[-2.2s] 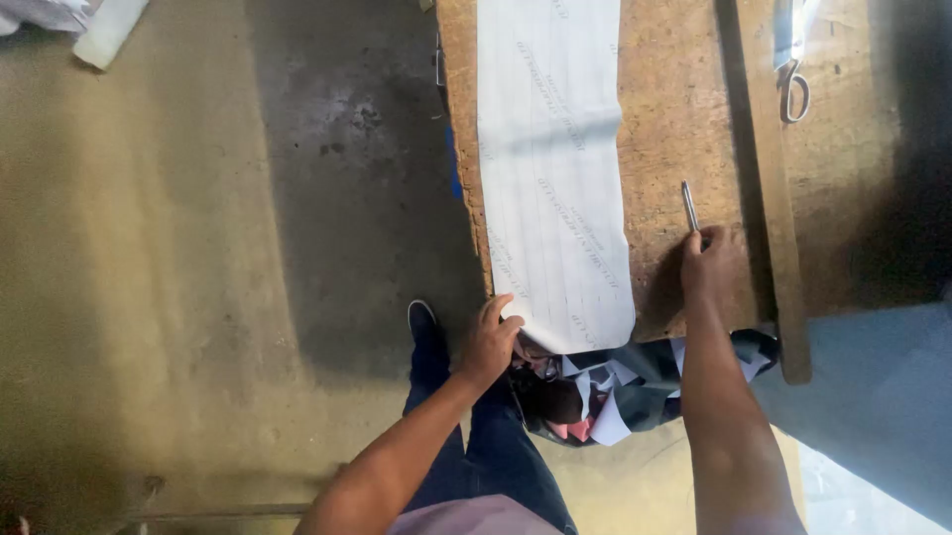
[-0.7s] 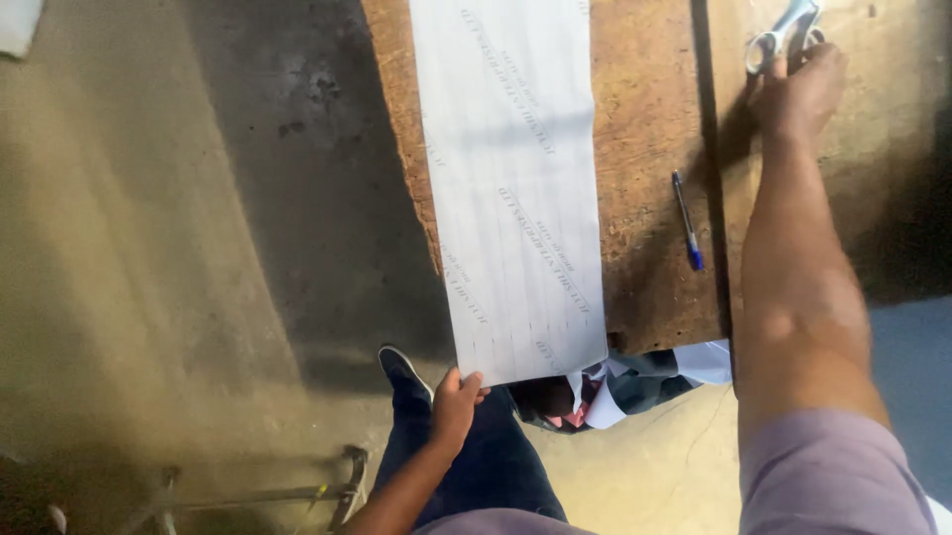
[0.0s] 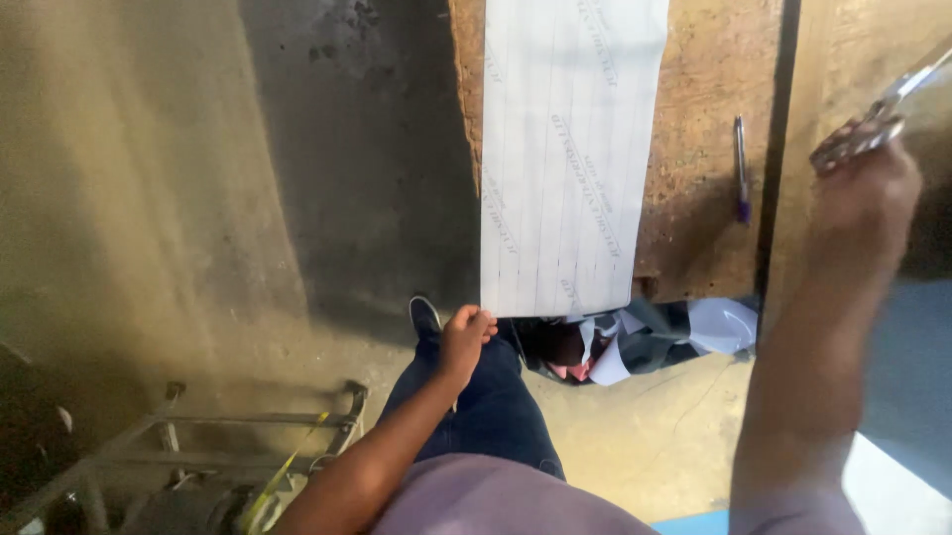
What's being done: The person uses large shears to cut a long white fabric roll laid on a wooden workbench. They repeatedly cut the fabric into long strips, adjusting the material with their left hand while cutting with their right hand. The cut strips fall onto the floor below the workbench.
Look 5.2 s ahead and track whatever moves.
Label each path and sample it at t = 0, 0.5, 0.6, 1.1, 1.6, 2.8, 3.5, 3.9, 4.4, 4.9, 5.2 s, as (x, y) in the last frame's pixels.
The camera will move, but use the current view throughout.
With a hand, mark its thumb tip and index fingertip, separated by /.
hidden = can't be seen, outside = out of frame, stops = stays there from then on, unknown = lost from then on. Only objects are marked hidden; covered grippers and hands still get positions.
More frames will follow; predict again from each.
large metal shears: (888, 104) (540, 435) (509, 443) (491, 384) (491, 379) (490, 343) (491, 314) (490, 309) (493, 289) (492, 271) (492, 261)
long white fabric sheet: (565, 156) (555, 238) (555, 242) (550, 271) (548, 281) (543, 277) (547, 269) (552, 263) (554, 262) (557, 249) (557, 249)
narrow white fabric strip: hidden hidden hidden hidden hidden hidden (485, 270) (484, 266) (485, 256) (485, 243) (484, 237)
right hand: (875, 126)/(864, 123) (529, 493)/(532, 490) (502, 489)/(502, 492) (474, 412)/(488, 423) (469, 408)/(482, 425) (469, 377)/(477, 387) (474, 345)/(482, 356) (473, 341)/(480, 352) (477, 322)/(487, 331) (478, 300)/(486, 308) (476, 300)/(483, 309)

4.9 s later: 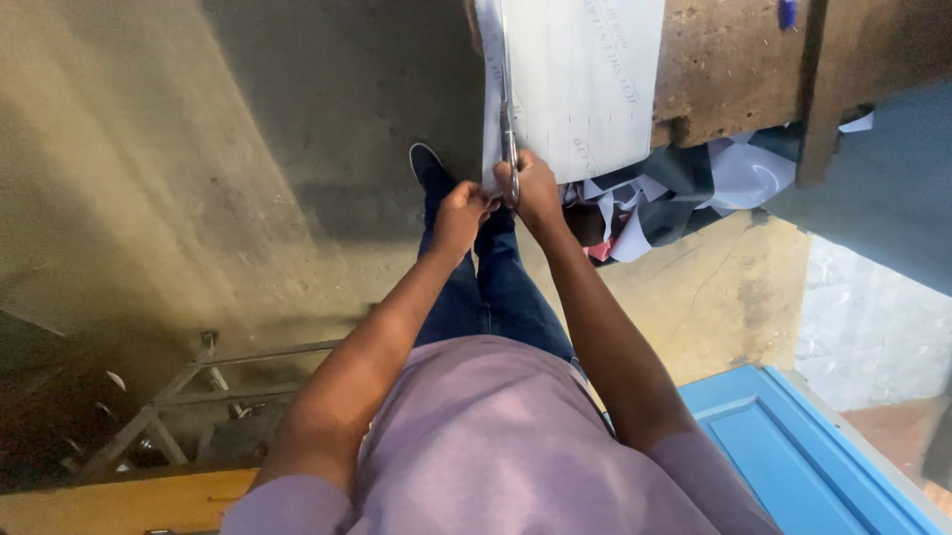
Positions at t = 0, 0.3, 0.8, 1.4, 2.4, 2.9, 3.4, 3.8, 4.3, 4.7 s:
large metal shears: (507, 126) (507, 113) (507, 81) (501, 47) outside outside outside outside (561, 254) (552, 287)
long white fabric sheet: (580, 86) (580, 86) (580, 86) (580, 86) (580, 86) (580, 86) (580, 86) (580, 86) (577, 40) (579, 79)
narrow white fabric strip: (492, 107) (490, 98) (489, 97) (485, 90) (481, 64) (477, 58) (474, 47) (473, 52) hidden hidden
left hand: (489, 195)/(494, 192) (490, 190)/(493, 193) (487, 192)/(489, 194) (482, 192)/(487, 196) (478, 195)/(482, 199) (478, 198)/(481, 203) (477, 198)/(480, 206) (471, 188)/(476, 188) (518, 155)/(513, 141) (510, 180)/(508, 185)
right hand: (495, 167)/(505, 177) (494, 166)/(502, 176) (494, 132)/(500, 140) (492, 94)/(499, 101) (488, 18)/(496, 23) outside outside outside (552, 309)/(555, 301) (546, 327)/(550, 326)

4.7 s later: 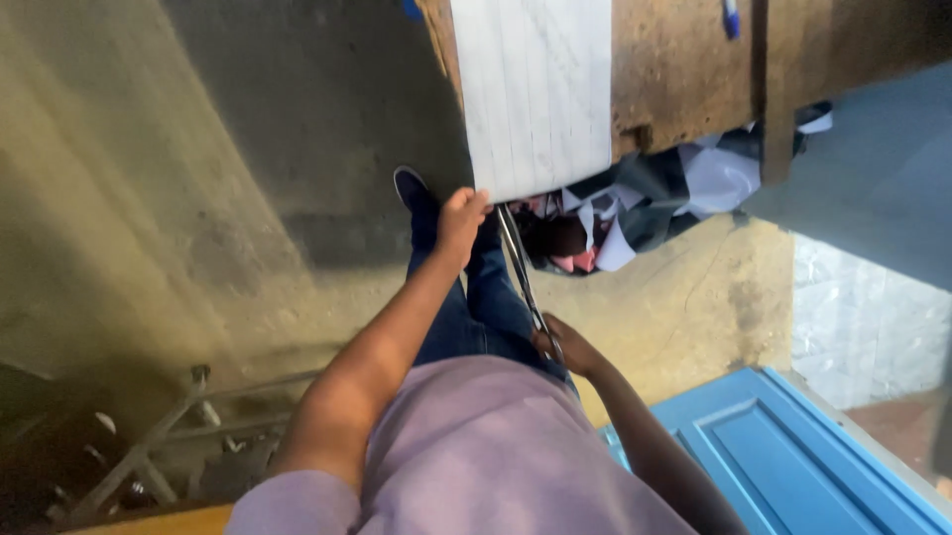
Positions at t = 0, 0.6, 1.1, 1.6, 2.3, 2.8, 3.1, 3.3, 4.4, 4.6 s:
large metal shears: (531, 297) (511, 262) (509, 257) (506, 255) (501, 220) (495, 186) (493, 159) (492, 153) (484, 81) (482, 80)
long white fabric sheet: (535, 95) (542, 126) (542, 126) (541, 124) (539, 120) (537, 121) (543, 31) stops
narrow white fabric strip: hidden hidden hidden hidden hidden (478, 155) (478, 137) (477, 134) (470, 112) (469, 93)
left hand: (484, 195)/(482, 200) (489, 196)/(488, 203) (488, 196)/(488, 201) (490, 197)/(490, 204) (486, 198)/(484, 205) (482, 201)/(480, 207) (479, 205)/(481, 212) (481, 208)/(482, 213) (477, 212)/(477, 212) (476, 213)/(476, 215)
right hand: (528, 337)/(533, 337) (498, 302)/(507, 300) (502, 292)/(511, 296) (497, 291)/(509, 298) (489, 260)/(501, 269) (478, 224)/(491, 232) (474, 203)/(485, 211) (474, 199)/(486, 208) (468, 129)/(478, 136) (470, 132)/(480, 139)

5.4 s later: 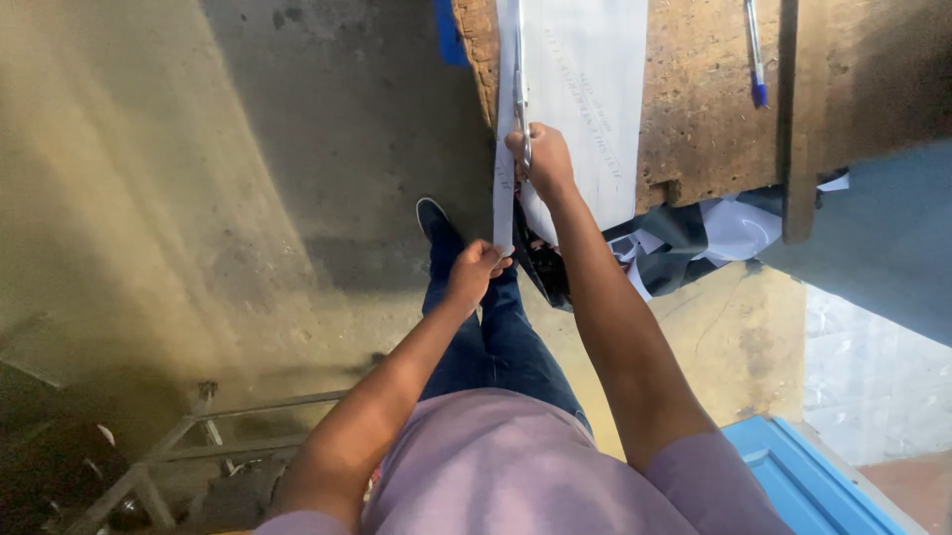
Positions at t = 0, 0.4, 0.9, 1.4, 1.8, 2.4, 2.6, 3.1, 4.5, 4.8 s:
large metal shears: (522, 97) (519, 61) (518, 38) (517, 6) outside outside outside outside (572, 345) (547, 319)
long white fabric sheet: (585, 113) (585, 113) (585, 113) (585, 113) (585, 113) (585, 113) (585, 113) (585, 113) (581, 156) (583, 166)
narrow white fabric strip: (504, 131) (501, 132) (498, 123) (496, 106) (492, 109) (490, 91) (489, 82) (487, 80) hidden hidden
left hand: (503, 247)/(502, 250) (497, 247)/(501, 253) (493, 247)/(495, 254) (489, 246)/(488, 257) (484, 247)/(484, 258) (481, 247)/(481, 259) (479, 247)/(480, 257) (474, 247)/(473, 259) (541, 234)/(538, 235) (530, 234)/(527, 238)
right hand: (507, 139)/(516, 149) (511, 106)/(519, 117) (508, 84)/(516, 90) (509, 57)/(522, 65) (502, 26)/(511, 33) outside outside outside (573, 396)/(578, 394) (537, 351)/(546, 350)

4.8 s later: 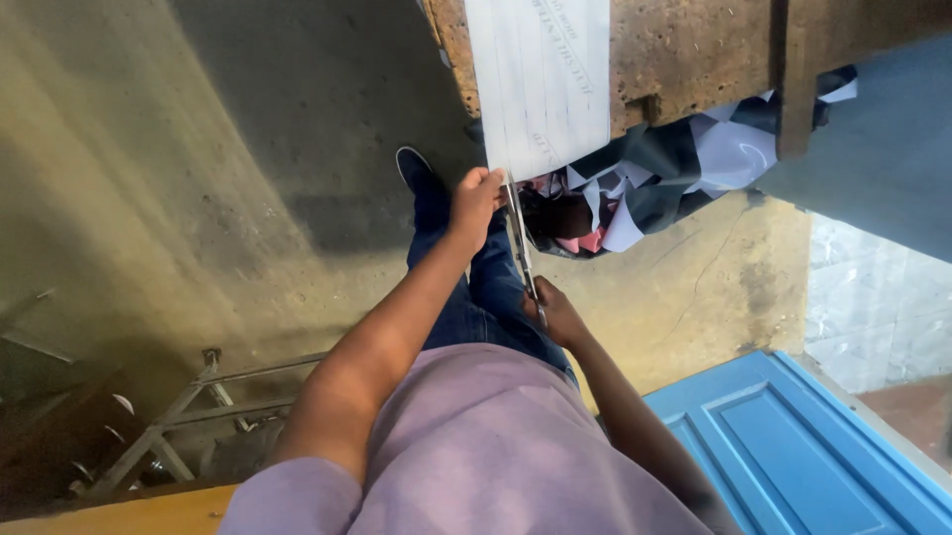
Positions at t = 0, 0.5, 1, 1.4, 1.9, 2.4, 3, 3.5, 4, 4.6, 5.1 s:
large metal shears: (525, 263) (523, 246) (521, 244) (518, 216) (515, 207) (511, 177) (507, 143) (504, 103) (499, 73) (495, 30) (492, 14)
long white fabric sheet: (543, 83) (546, 97) (549, 93) (552, 85) (548, 82) (545, 75) (546, 73) (545, 50) (542, 38) outside outside
narrow white fabric strip: hidden hidden hidden hidden hidden hidden (492, 115) (489, 81) (484, 71) (482, 61) (479, 43)
right hand: (514, 296)/(526, 296) (511, 284)/(519, 286) (511, 281)/(522, 291) (505, 254)/(516, 261) (502, 246)/(514, 256) (497, 220)/(508, 227) (491, 186)/(505, 201) (488, 150)/(499, 159) (484, 121)/(496, 130) (481, 82)/(488, 91) (478, 68)/(488, 77)

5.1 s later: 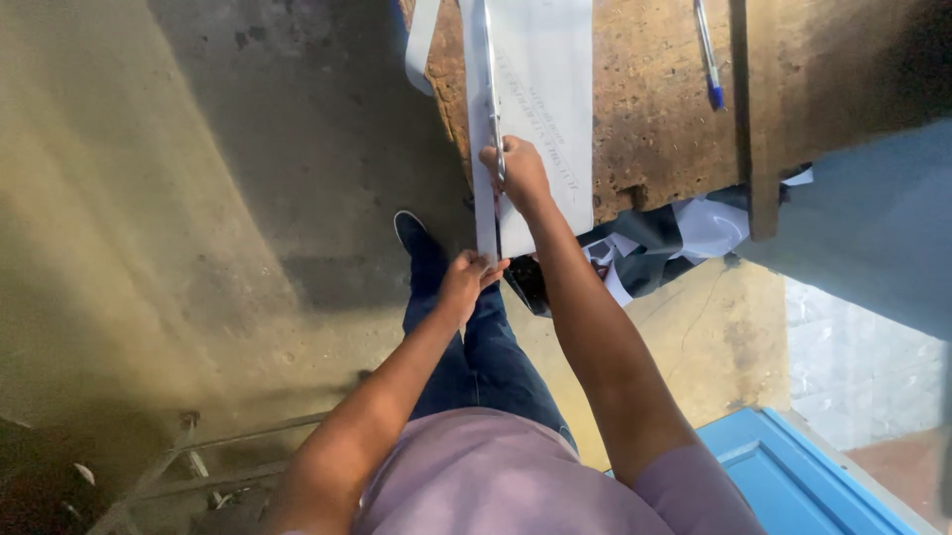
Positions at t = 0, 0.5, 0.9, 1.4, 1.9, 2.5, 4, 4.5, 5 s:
large metal shears: (495, 114) (490, 83) (489, 48) (482, 2) outside outside outside outside (561, 308)
long white fabric sheet: (544, 119) (544, 119) (544, 119) (544, 119) (544, 119) (544, 119) (544, 119) (544, 119) (548, 138)
narrow white fabric strip: (480, 134) (477, 130) (475, 120) (471, 110) (471, 104) (470, 95) (469, 66) (469, 78) (456, 80)
left hand: (490, 258)/(489, 256) (491, 257)/(486, 258) (486, 258)/(481, 261) (479, 256)/(482, 264) (475, 264)/(477, 271) (473, 264)/(477, 267) (471, 261)/(475, 266) (484, 262)/(479, 256) (520, 254)/(513, 261)
right hand: (482, 158)/(490, 165) (478, 130)/(485, 136) (474, 95)/(485, 103) (472, 57)/(487, 61) (468, 19)/(479, 27) outside outside outside (548, 343)/(554, 349)

